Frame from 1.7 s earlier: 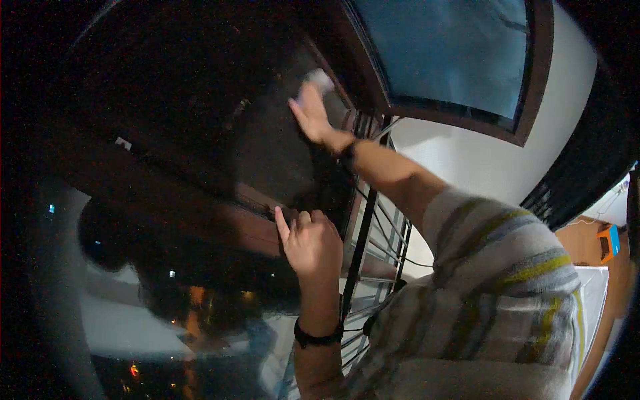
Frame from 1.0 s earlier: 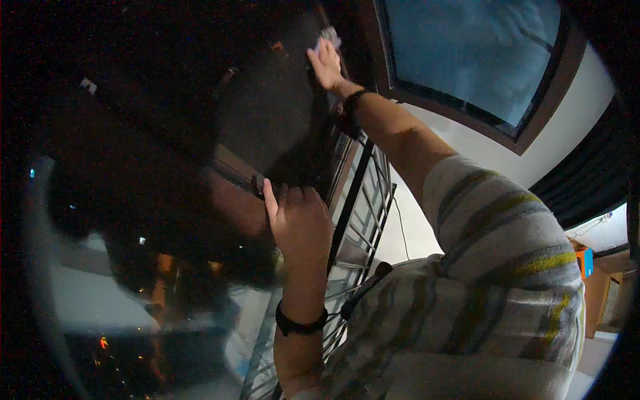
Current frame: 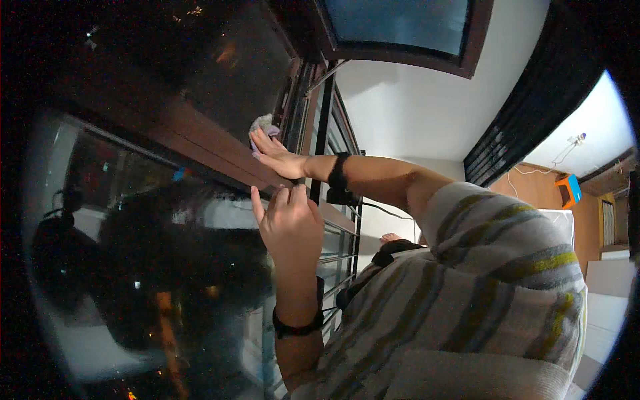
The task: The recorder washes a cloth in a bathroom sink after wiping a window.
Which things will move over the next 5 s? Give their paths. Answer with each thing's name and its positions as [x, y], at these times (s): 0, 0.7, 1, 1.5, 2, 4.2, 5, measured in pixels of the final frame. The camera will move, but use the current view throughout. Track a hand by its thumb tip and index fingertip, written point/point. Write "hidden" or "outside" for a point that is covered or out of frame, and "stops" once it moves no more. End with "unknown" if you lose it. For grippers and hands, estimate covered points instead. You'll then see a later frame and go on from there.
purple-gray cloth: [263, 130] [296, 68] [284, 81] [284, 120] [355, 127] [350, 246] [372, 232]
brown-framed casement window: [400, 20] [400, 20] [400, 20] [400, 20] [400, 20] [235, 38] [260, 95]
left hand: [303, 197]/[300, 191] [318, 208]/[314, 206] [321, 197]/[318, 200] [343, 157]/[339, 159] [374, 145]/[333, 118] [343, 228]/[346, 225] [371, 223]/[378, 221]
right hand: [254, 158]/[253, 130] [265, 72]/[277, 74] [280, 67]/[291, 65] [288, 100]/[280, 108] [372, 108]/[352, 110] [261, 156]/[265, 142] [454, 342]/[453, 346]

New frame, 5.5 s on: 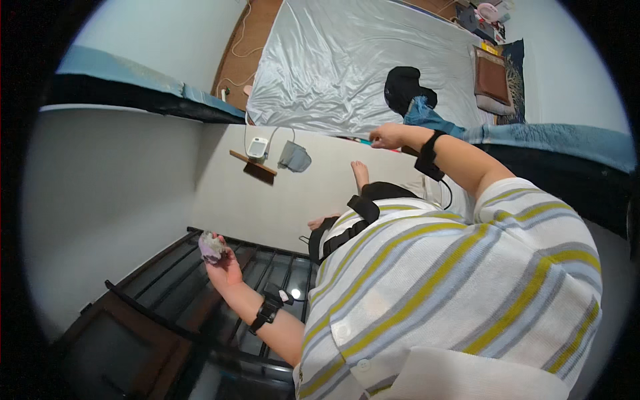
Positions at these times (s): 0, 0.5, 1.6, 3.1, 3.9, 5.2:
purple-gray cloth: [211, 247] [198, 197] [204, 91] [253, 36] [241, 52] [252, 23]
left hand: [206, 248]/[208, 236] [188, 197]/[193, 186] [195, 88]/[197, 86] [246, 39]/[245, 43] [242, 58]/[238, 60] [252, 24]/[247, 31]
right hand: [371, 146]/[371, 141] [392, 103]/[392, 100] [370, 22]/[374, 24] outside [200, 19]/[199, 24] [181, 58]/[180, 62]

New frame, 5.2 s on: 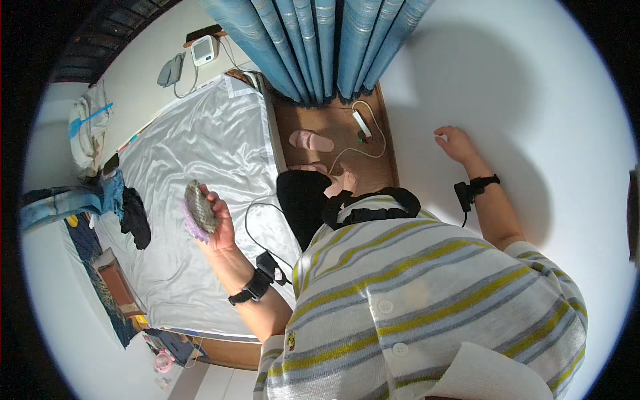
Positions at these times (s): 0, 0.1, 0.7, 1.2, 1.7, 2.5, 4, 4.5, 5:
purple-gray cloth: [198, 211] [200, 217] [203, 221] [148, 201] [184, 263] [304, 297] [408, 388] outside outside
left hand: [188, 206]/[193, 184] [190, 213]/[193, 192] [192, 218]/[192, 203] [139, 201]/[141, 188] [178, 265]/[175, 257] [300, 307]/[291, 303] [409, 393]/[404, 390] outside outside
right hand: [438, 137]/[437, 131] [435, 137]/[435, 131] [380, 112]/[378, 105] [321, 88]/[322, 82] [239, 81]/[239, 79] [210, 122]/[211, 123] [280, 390]/[278, 389] unknown

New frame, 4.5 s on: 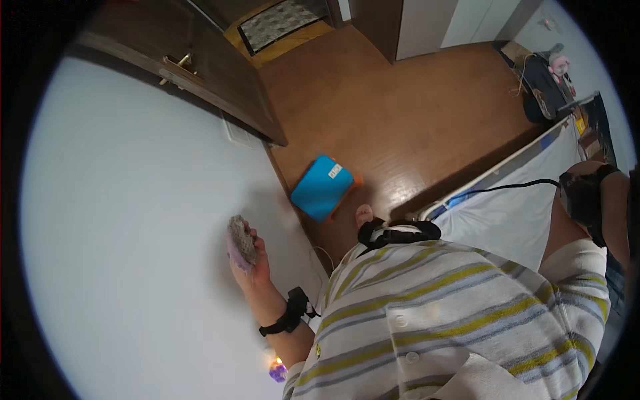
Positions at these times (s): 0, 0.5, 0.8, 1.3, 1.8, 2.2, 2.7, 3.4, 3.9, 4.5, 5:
purple-gray cloth: [241, 242] [249, 151] [257, 107] [271, 55] [243, 2] outside outside [184, 14] [157, 45] [132, 82] [108, 123]
left hand: [231, 236]/[236, 222] [264, 153]/[253, 142] [279, 49]/[273, 47] [255, 54]/[263, 47] [238, 1]/[237, 1] outside outside [184, 16]/[183, 18] [159, 46]/[158, 49] [132, 85]/[132, 87] [116, 133]/[117, 136]

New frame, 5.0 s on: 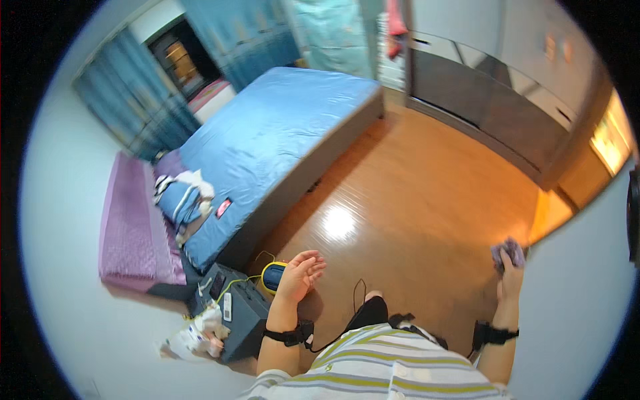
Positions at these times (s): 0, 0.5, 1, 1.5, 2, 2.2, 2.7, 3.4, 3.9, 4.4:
purple-gray cloth: [507, 254] [549, 212] [577, 198] [594, 185] [615, 192] [622, 195] [626, 186] [626, 169] [616, 160] [613, 158]
left hand: [312, 259]/[315, 253] [420, 139]/[422, 138] [505, 126]/[506, 127] [534, 112]/[535, 113] [592, 158]/[592, 161] [601, 161]/[600, 163] [622, 177]/[620, 177] [622, 161]/[622, 165] [618, 140]/[616, 142] [620, 134]/[616, 137]
right hand: [502, 252]/[506, 241] [550, 212]/[558, 204] [580, 195]/[583, 194] [595, 183]/[597, 183] [620, 196]/[620, 194] [628, 201]/[627, 197] [631, 192]/[629, 186] unknown

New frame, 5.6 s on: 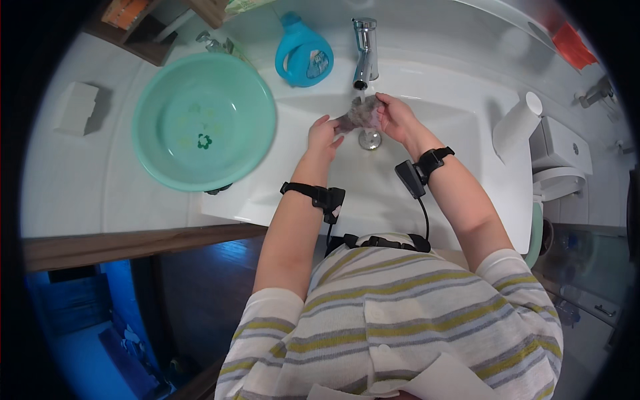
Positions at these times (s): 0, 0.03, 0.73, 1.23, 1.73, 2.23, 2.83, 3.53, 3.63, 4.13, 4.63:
left hand: [337, 119]/[332, 115] [338, 119]/[335, 116] [350, 103]/[359, 107] [351, 101]/[366, 101] [355, 103]/[372, 99] [342, 97]/[362, 94] [317, 89]/[338, 93] [340, 99]/[361, 100] [342, 96]/[361, 92] [352, 94]/[372, 93] [336, 85]/[369, 85]
right hand: [378, 96]/[371, 101] [375, 96]/[369, 101] [372, 105]/[366, 112] [351, 98]/[347, 97] [358, 102]/[355, 92] [361, 108]/[358, 98] [361, 103]/[357, 94] [352, 92]/[346, 100] [348, 95]/[340, 97] [357, 96]/[355, 89] [360, 96]/[357, 92]

